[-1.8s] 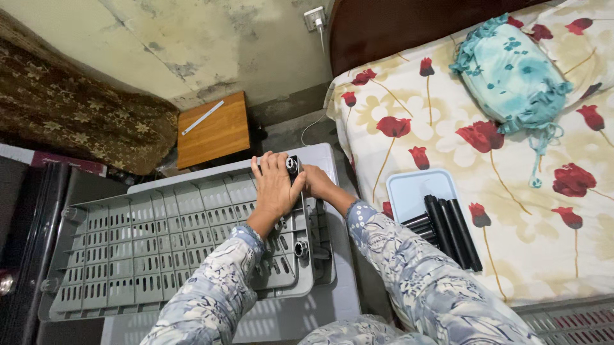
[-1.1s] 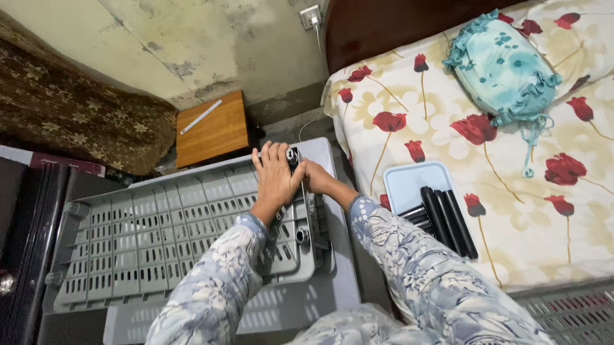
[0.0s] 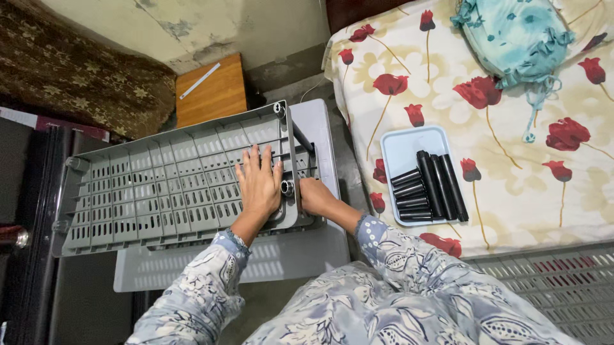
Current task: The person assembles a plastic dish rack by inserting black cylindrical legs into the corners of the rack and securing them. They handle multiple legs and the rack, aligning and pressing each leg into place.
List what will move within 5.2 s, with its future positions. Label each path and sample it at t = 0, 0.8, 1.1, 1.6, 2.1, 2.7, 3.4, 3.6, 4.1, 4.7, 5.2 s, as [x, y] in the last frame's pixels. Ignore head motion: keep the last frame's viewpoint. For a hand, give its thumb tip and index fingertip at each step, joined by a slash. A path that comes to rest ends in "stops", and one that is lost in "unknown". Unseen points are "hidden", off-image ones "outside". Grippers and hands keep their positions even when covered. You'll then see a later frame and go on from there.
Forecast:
gray slotted plastic rack shelf: [180, 185] [177, 186] [175, 186] [165, 185] [165, 185] [165, 185] [140, 185] [126, 195] [117, 188] stops
left hand: [279, 163]/[267, 146] [278, 163]/[268, 145] [274, 163]/[266, 146] [282, 182]/[271, 168] [205, 236]/[198, 219] [82, 291]/[78, 274] [56, 250]/[56, 241] [93, 236]/[86, 222] [135, 218]/[135, 203] [119, 227]/[124, 213] [114, 227]/[121, 212]
right hand: [302, 201]/[302, 198] [296, 199]/[297, 194] [303, 198]/[300, 178] [289, 181]/[282, 170] [204, 234]/[198, 222] [93, 274]/[89, 258] [27, 246]/[24, 231] [21, 261]/[2, 234] [46, 262]/[19, 229] [50, 267]/[30, 232] [16, 227]/[30, 203]

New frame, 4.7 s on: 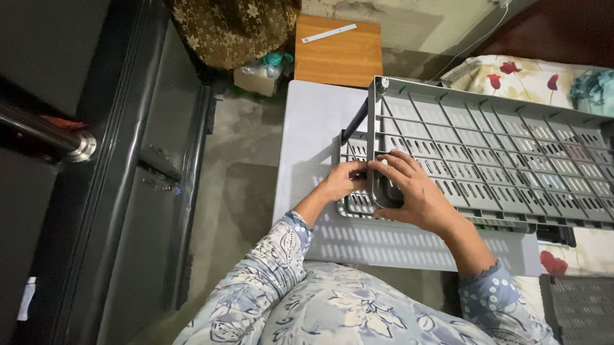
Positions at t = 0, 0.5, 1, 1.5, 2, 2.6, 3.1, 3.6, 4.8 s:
gray slotted plastic rack shelf: [494, 158] [498, 156] [503, 158] [504, 159] [506, 157] [502, 162] [489, 170] [487, 171] [484, 170]
left hand: [369, 185]/[376, 169] [369, 183]/[376, 168] [368, 187]/[374, 176] [371, 188]/[373, 178] [371, 188]/[374, 179] [352, 140]/[354, 127] [356, 124]/[361, 101] [359, 125]/[365, 111] [363, 125]/[366, 113]
right hand: [377, 217]/[372, 165] [390, 155]/[394, 128] [357, 136]/[377, 114] [345, 142]/[382, 114] [349, 142]/[384, 113] [372, 123]/[387, 112] [356, 78]/[366, 94] [352, 74]/[360, 84] [360, 61]/[370, 91]

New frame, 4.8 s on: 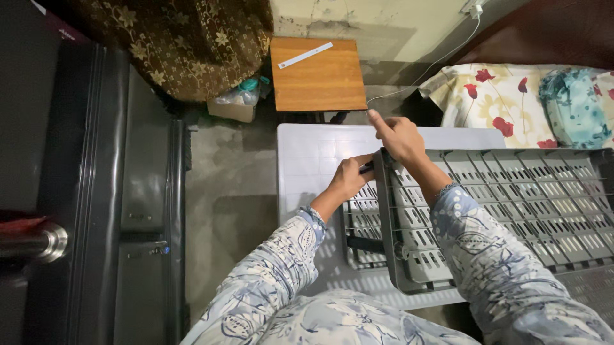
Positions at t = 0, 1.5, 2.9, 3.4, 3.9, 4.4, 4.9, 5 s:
gray slotted plastic rack shelf: [504, 213] [503, 222] [513, 223] [512, 219] [514, 219] [518, 211] [517, 226] [517, 232]
left hand: [376, 174]/[377, 160] [378, 154]/[369, 163] [380, 155]/[365, 177] [382, 155]/[381, 171] [389, 152]/[389, 170] [391, 156]/[389, 161] [391, 159]/[388, 169] [392, 161]/[393, 166]
right hand: [372, 114]/[382, 139] [373, 129]/[388, 153] [364, 167]/[382, 140] [368, 165]/[385, 138] [373, 190]/[410, 148] [381, 184]/[412, 147] [380, 186]/[413, 151] [377, 193]/[411, 156]

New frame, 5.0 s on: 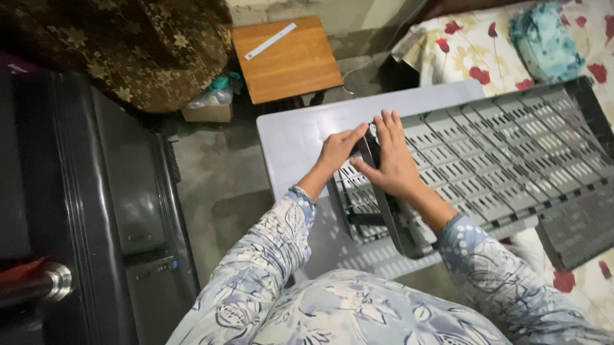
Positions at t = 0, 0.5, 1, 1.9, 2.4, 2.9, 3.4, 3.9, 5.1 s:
gray slotted plastic rack shelf: [494, 166] [508, 172] [545, 171] [553, 150] [534, 147] [531, 150] [535, 150] [556, 158] [554, 164]
left hand: [363, 127]/[366, 132] [370, 176]/[364, 184] [385, 201]/[379, 218] [388, 186]/[385, 190] [371, 107]/[368, 111] [373, 115]/[371, 120] [373, 108]/[367, 114] [396, 181]/[387, 184] [379, 170]/[361, 166]
right hand: [354, 162]/[378, 117] [394, 208]/[401, 175] [388, 221]/[401, 181] [398, 190]/[406, 153] [380, 150]/[398, 92] [380, 154]/[397, 101] [379, 147]/[395, 99] [406, 230]/[420, 172] [410, 233]/[431, 184]

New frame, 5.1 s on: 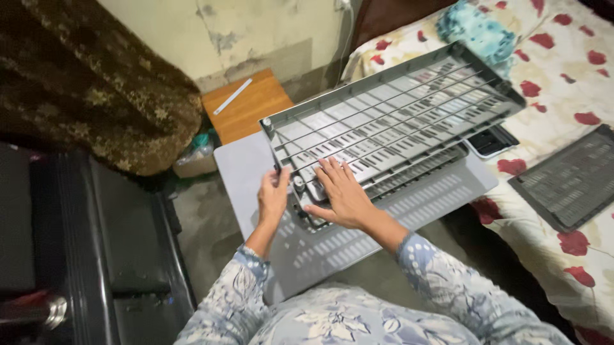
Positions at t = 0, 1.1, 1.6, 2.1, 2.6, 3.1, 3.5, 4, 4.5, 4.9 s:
gray slotted plastic rack shelf: [393, 125] [395, 132] [395, 132] [406, 127] [438, 130] [400, 137] [392, 140] [388, 144] [378, 161] [386, 158]
left hand: [286, 169]/[282, 172] [445, 190]/[444, 156] [468, 164]/[468, 134] [483, 151]/[476, 128] [537, 128]/[505, 98] [520, 128]/[479, 108] [523, 128]/[483, 106] [521, 129]/[479, 108] [469, 89]/[452, 73] [478, 88]/[460, 73]
right hand: [307, 210]/[319, 168] [450, 185]/[455, 153] [482, 151]/[484, 136] [529, 105]/[525, 102] [506, 93]/[489, 107] [469, 101]/[450, 113] [457, 108]/[444, 116] [461, 105]/[453, 107] [452, 64]/[437, 70] [451, 63]/[444, 74]

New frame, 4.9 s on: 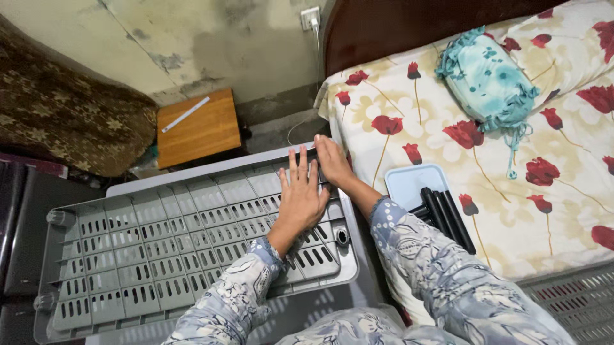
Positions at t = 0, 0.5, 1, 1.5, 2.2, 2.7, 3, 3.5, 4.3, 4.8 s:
gray slotted plastic rack shelf: [197, 249] [194, 248] [184, 251] [187, 239] stops
black cylindrical leg: [434, 211] [434, 211] [434, 211] [434, 211] [434, 211] [434, 211] [434, 211] [435, 222] [438, 226] [445, 221]
left hand: [330, 189]/[313, 160] [329, 189]/[313, 160] [329, 196]/[318, 174] [359, 284]/[355, 259] outside/[396, 336] [430, 326]/[436, 293] [457, 299]/[457, 270] [467, 274]/[461, 251] [463, 282]/[458, 263] [471, 275]/[465, 256]
right hand: [318, 138]/[317, 147] [321, 136]/[316, 146] [351, 191]/[340, 193] [358, 258]/[355, 260] [402, 305]/[393, 304] [426, 280]/[419, 280] [448, 258]/[445, 261] [442, 235]/[447, 232] [438, 239]/[447, 233] [447, 225]/[452, 222]

